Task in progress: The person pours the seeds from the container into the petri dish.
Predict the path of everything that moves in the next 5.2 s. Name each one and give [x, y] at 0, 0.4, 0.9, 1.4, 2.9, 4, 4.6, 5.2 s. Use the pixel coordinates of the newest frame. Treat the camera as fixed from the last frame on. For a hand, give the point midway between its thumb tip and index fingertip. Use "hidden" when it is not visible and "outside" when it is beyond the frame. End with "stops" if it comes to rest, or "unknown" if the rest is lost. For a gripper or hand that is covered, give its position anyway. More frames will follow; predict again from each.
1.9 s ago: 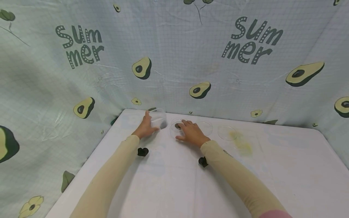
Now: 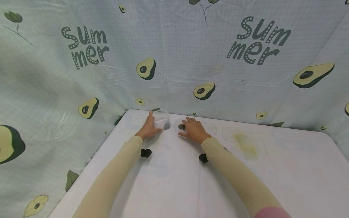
right hand: [178, 128] [179, 127] [179, 127] [178, 128] [187, 127] [193, 127] [196, 127] [199, 127]

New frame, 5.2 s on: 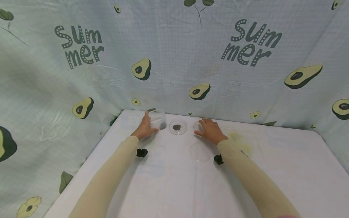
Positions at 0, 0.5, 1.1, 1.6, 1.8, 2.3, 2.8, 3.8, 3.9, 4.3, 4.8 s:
clear plastic seed container: [157, 120] [157, 120] [157, 120] [157, 120] [157, 120] [157, 120] [157, 120] [159, 119] [159, 118] [162, 114] [167, 113]
right hand: [195, 127] [196, 128] [198, 128] [199, 130] [199, 131] [200, 133] [201, 134] [201, 129] stops

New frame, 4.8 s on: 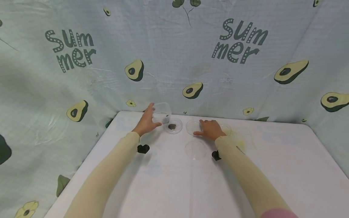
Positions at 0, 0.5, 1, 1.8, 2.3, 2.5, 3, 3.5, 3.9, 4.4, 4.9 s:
clear plastic seed container: [162, 113] [165, 112] [170, 113] [175, 113] [178, 115] [178, 116] [179, 115] [180, 116] [182, 117] [183, 119] [185, 119]
left hand: [155, 113] [158, 113] [163, 112] [169, 111] [172, 112] [172, 113] [173, 112] [176, 113] [178, 113] [179, 115] [181, 115]

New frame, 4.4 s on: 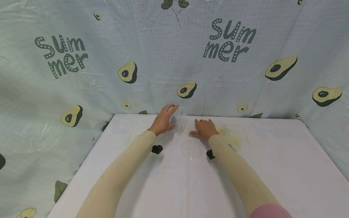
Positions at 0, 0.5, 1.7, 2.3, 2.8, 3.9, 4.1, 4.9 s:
left hand: [174, 115] [176, 115] [179, 116] [181, 115] [182, 115] [181, 114] [180, 115] [174, 115]

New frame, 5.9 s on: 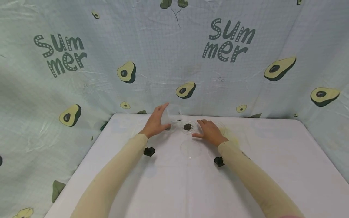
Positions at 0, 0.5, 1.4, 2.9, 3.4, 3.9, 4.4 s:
clear plastic seed container: [172, 115] [167, 115] [160, 117] [148, 121] [148, 122] stops
clear round petri dish lid: [190, 149] [190, 149] [190, 149] [191, 149] [190, 149] [191, 142] [192, 135]
left hand: [167, 114] [162, 114] [154, 114] [142, 119] [141, 121] stops
right hand: [193, 128] [192, 130] [189, 136] [188, 149] [187, 149] [188, 140] [189, 134]

